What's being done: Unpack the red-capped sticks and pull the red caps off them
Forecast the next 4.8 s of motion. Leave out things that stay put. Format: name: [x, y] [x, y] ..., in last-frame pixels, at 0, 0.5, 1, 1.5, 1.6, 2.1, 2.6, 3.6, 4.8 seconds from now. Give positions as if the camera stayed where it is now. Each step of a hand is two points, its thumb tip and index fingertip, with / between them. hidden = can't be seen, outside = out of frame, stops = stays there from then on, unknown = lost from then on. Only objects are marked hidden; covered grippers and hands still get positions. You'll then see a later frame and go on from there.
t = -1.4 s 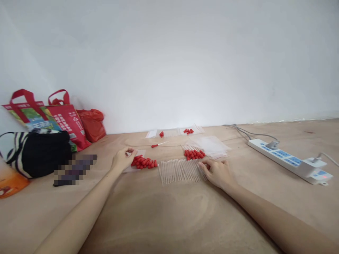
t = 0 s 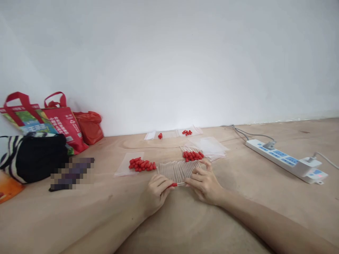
red cap: [174, 185] [154, 170] [139, 158] [138, 156] [140, 151] hidden hidden hidden hidden
clear stick: [181, 184] [196, 159] [194, 170] hidden hidden hidden hidden hidden hidden
red cap: hidden hidden hidden hidden hidden [185, 154] [176, 161] [176, 184] hidden
clear stick: hidden hidden hidden hidden hidden hidden [182, 155] [183, 183] hidden
left hand: [173, 187]/[175, 185] [154, 174]/[156, 175] [141, 157]/[140, 150] [142, 154]/[141, 153] [144, 151]/[143, 151] [190, 157]/[190, 149] [178, 163]/[181, 160] [174, 183]/[172, 193] [159, 161]/[158, 160]
right hand: [189, 183]/[185, 183] [202, 163]/[198, 165] [195, 169]/[192, 169] [190, 170]/[192, 169] [192, 167]/[193, 168] [200, 160]/[199, 166] [196, 164]/[195, 153] [191, 181]/[186, 184] [192, 169]/[194, 167]

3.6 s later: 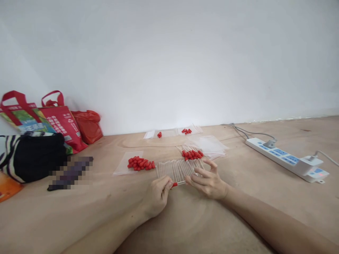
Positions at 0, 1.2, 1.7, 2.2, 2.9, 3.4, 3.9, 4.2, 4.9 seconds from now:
red cap: hidden hidden [184, 152] [171, 155] [173, 179] [172, 186] [142, 163] [139, 154] hidden
clear stick: hidden hidden hidden [173, 146] [180, 178] [180, 184] [189, 166] [188, 168] hidden
left hand: [173, 183]/[171, 193] [158, 161]/[157, 160] [189, 154]/[187, 154] [171, 158]/[173, 155] [167, 183]/[173, 179] [170, 187]/[168, 193] [140, 165]/[144, 161] [140, 156]/[142, 151] [153, 156]/[152, 158]
right hand: [190, 180]/[185, 183] [191, 168]/[193, 166] [206, 155]/[206, 160] [202, 157]/[199, 157] [186, 178]/[182, 176] [186, 183]/[183, 183] [195, 167]/[191, 165] [188, 165]/[185, 163] [182, 160]/[186, 161]

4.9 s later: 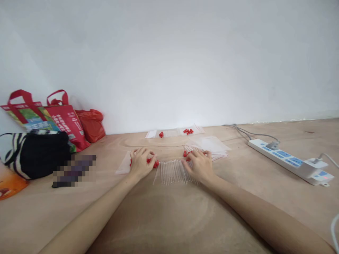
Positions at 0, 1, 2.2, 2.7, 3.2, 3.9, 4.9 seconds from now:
red cap: [188, 159] [180, 176] [213, 158] hidden hidden hidden hidden
clear stick: hidden [174, 177] [161, 163] [164, 174] hidden hidden hidden
red cap: hidden hidden hidden hidden [191, 157] [183, 178] [208, 161]
clear stick: hidden hidden hidden hidden [186, 151] [177, 179] [161, 170]
left hand: [156, 156]/[154, 157] [171, 178]/[173, 176] [159, 167]/[163, 163] [169, 173]/[171, 171] [166, 171]/[168, 160] [168, 177]/[170, 179] [164, 173]/[164, 171]
right hand: [184, 160]/[188, 161] [183, 176]/[179, 174] [207, 158]/[208, 159] [194, 154]/[197, 156] [195, 158]/[192, 158] [188, 177]/[187, 178] [204, 161]/[204, 163]

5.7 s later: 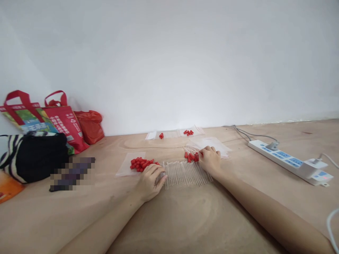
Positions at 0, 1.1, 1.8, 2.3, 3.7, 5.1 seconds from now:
red cap: [200, 155] [187, 182] [209, 154] [209, 160] hidden hidden
clear stick: hidden [179, 183] [163, 162] [166, 169] hidden hidden
red cap: hidden hidden hidden hidden [184, 179] [214, 158]
clear stick: hidden hidden hidden hidden [177, 180] [166, 175]
left hand: [165, 176]/[166, 173] [175, 182]/[175, 185] [160, 167]/[163, 164] [169, 178]/[171, 173] [172, 180]/[175, 174] [168, 177]/[167, 170]
right hand: [201, 153]/[200, 155] [187, 183]/[189, 184] [211, 157]/[209, 155] [207, 160]/[208, 161] [188, 180]/[184, 180] [213, 157]/[213, 158]

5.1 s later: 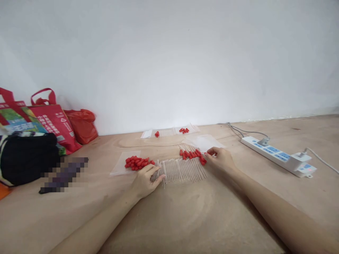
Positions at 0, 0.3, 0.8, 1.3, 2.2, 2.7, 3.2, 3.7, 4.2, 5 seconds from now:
red cap: hidden hidden [193, 154] [193, 156] [178, 180] [190, 163] [206, 154] [205, 159] hidden hidden
clear stick: hidden hidden hidden [185, 152] [172, 180] [167, 169] [165, 169] hidden hidden hidden
red cap: hidden hidden hidden hidden hidden hidden hidden hidden [195, 153] [187, 166]
left hand: [162, 174]/[162, 168] [164, 179]/[162, 168] [156, 172]/[161, 168] [160, 172]/[162, 162] [169, 178]/[169, 180] [159, 173]/[164, 170] [164, 168]/[167, 170] [174, 182]/[173, 174] [171, 184]/[172, 167] [168, 174]/[170, 162]
right hand: [207, 154]/[207, 155] [206, 155]/[206, 158] [193, 153]/[194, 156] [191, 157]/[189, 156] [181, 180]/[180, 180] [194, 164]/[188, 160] [206, 156]/[207, 157] [205, 155]/[205, 158] [190, 152]/[195, 156] [191, 167]/[189, 167]

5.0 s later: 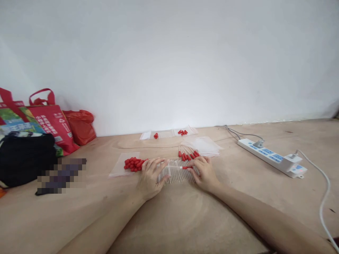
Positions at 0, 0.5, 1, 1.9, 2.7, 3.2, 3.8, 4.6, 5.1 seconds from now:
red cap: [186, 167] [179, 181] [194, 156] [203, 159] hidden hidden hidden hidden hidden
clear stick: [176, 167] [172, 182] [161, 166] [166, 171] hidden hidden hidden hidden hidden
red cap: hidden hidden hidden hidden [191, 155] [191, 156] [180, 183] [208, 149] [212, 155]
clear stick: hidden hidden hidden hidden hidden hidden [174, 183] [167, 161] [171, 172]
left hand: [167, 174]/[169, 163] [170, 180]/[170, 182] [156, 172]/[159, 168] [169, 173]/[171, 171] [157, 170]/[163, 167] [160, 169]/[163, 160] [170, 182]/[171, 183] [164, 164]/[169, 161] [176, 179]/[178, 171]
right hand: [190, 168]/[188, 168] [182, 181]/[181, 182] [199, 159]/[193, 156] [198, 158]/[200, 159] [189, 154]/[193, 154] [192, 156]/[191, 156] [181, 184]/[179, 183] [210, 151]/[210, 151] [206, 155]/[207, 161]

